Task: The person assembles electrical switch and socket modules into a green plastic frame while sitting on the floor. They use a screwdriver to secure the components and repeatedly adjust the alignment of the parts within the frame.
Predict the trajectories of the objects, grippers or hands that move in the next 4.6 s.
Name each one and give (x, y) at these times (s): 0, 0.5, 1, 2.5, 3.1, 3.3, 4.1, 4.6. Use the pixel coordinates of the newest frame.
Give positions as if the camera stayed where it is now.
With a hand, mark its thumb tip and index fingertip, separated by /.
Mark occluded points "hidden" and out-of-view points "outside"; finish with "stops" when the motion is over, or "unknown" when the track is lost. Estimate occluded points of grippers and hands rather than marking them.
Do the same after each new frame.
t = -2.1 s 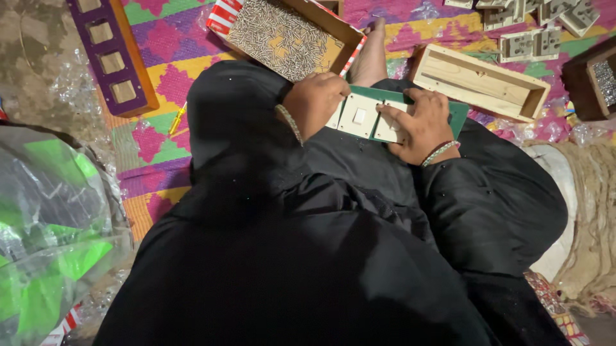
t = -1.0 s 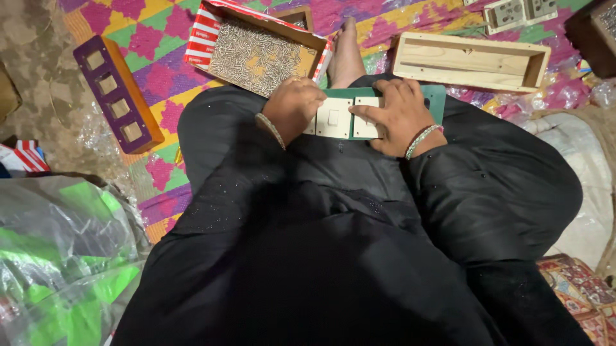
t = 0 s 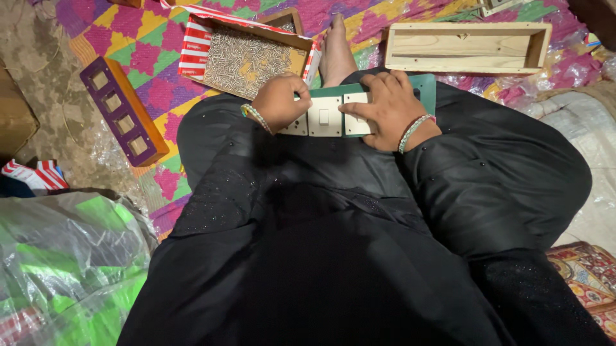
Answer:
left hand: (309, 103)/(304, 101) (308, 104)/(307, 92) (310, 104)/(309, 91) (300, 76)/(306, 70) (333, 103)/(335, 92) (333, 97)/(335, 88) (334, 102)/(339, 91) (269, 73)/(260, 70)

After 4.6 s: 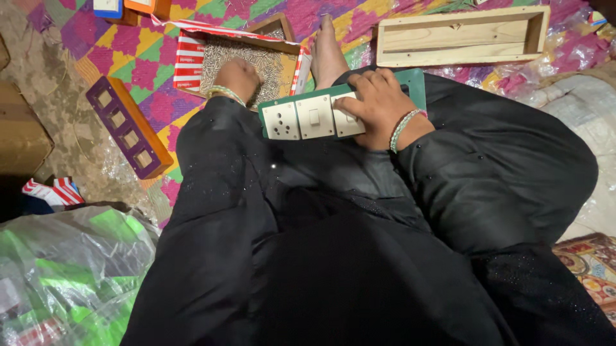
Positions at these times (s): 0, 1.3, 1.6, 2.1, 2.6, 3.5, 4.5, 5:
green switchboard frame with white modules: (343, 108) (342, 107) (342, 108) (344, 107) (347, 99) (348, 91) stops
left hand: (261, 77)/(251, 75) (292, 112)/(284, 110) (297, 114)/(292, 103) (293, 109)/(299, 98) (293, 101)/(294, 97) (306, 112)/(307, 96) (253, 90)/(250, 86) (246, 76)/(244, 77)
right hand: (358, 135)/(334, 104) (356, 134)/(338, 102) (359, 136)/(340, 103) (359, 133)/(339, 100) (359, 126)/(347, 87) (357, 123)/(355, 81) (357, 122)/(354, 91) (358, 120)/(354, 91)

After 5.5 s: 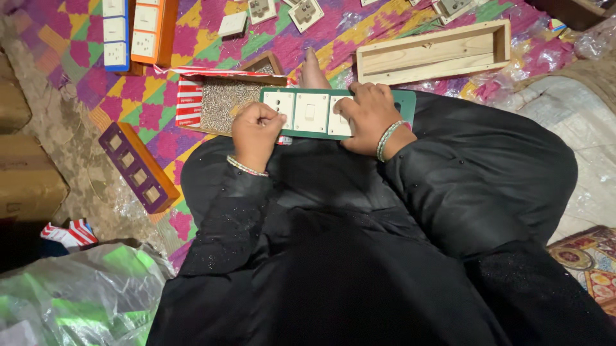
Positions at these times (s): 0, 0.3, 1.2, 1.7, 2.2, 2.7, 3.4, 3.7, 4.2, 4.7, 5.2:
green switchboard frame with white modules: (337, 114) (336, 113) (335, 117) (333, 116) (326, 116) (311, 107) (313, 90) (316, 92) stops
left hand: (283, 117)/(274, 120) (297, 118)/(285, 117) (323, 136)/(320, 134) (318, 144)/(298, 103) (291, 140)/(294, 93) (282, 117)/(280, 73) (261, 122)/(249, 110) (255, 115)/(256, 112) (269, 117)/(268, 117) (298, 110)/(300, 103) (306, 113)/(304, 112)
right hand: (347, 140)/(337, 111) (347, 139)/(339, 112) (345, 141)/(336, 111) (345, 140)/(335, 110) (344, 141)/(325, 99) (342, 134)/(328, 89) (344, 125)/(338, 80) (346, 126)/(339, 83) (345, 124)/(340, 88) stops

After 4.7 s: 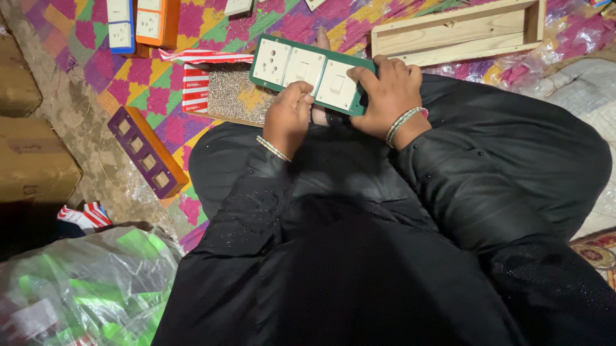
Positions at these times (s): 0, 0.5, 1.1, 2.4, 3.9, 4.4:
left hand: (307, 95)/(309, 88) (315, 99)/(313, 97) (321, 112)/(322, 91) (319, 111)/(316, 89) (268, 112)/(267, 114) (299, 76)/(302, 70)

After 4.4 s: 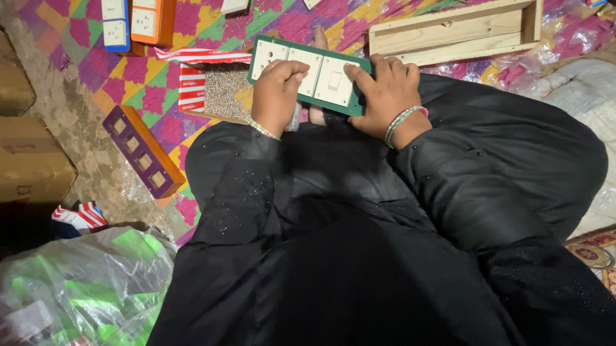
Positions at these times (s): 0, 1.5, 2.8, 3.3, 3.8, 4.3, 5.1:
left hand: (300, 73)/(303, 67) (275, 114)/(265, 105) (331, 100)/(331, 95) (346, 106)/(344, 101) (285, 93)/(282, 95) (278, 113)/(278, 110) (288, 85)/(288, 80)
right hand: (354, 120)/(348, 69) (356, 118)/(348, 66) (354, 117)/(350, 62) (352, 113)/(350, 62) (356, 113)/(350, 63) (354, 117)/(348, 58) (356, 110)/(360, 43)

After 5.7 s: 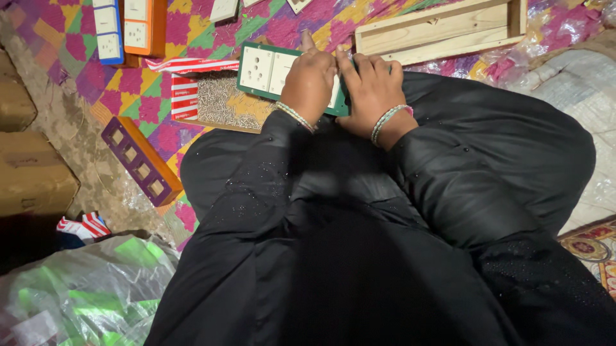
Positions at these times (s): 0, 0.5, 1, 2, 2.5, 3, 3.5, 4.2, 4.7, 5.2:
green switchboard frame with white modules: (317, 82) (316, 79) (304, 70) (282, 80) (280, 94) (261, 121) (247, 142) (251, 111) (267, 111) (270, 110)
left hand: (334, 68)/(328, 66) (344, 90)/(341, 68) (325, 98)/(316, 97) (328, 129)/(320, 126) (334, 128)/(328, 118) (339, 116)/(333, 103) (332, 121)/(328, 102) (304, 150)/(310, 133) (315, 153)/(321, 142) (310, 154)/(316, 152)
right hand: (341, 117)/(340, 48) (341, 108)/(344, 48) (335, 101)/(329, 37) (332, 117)/(316, 59) (322, 137)/(318, 61) (310, 163)/(295, 91) (307, 185)/(286, 118) (311, 167)/(307, 98) (307, 159)/(310, 103) (305, 174)/(298, 115)

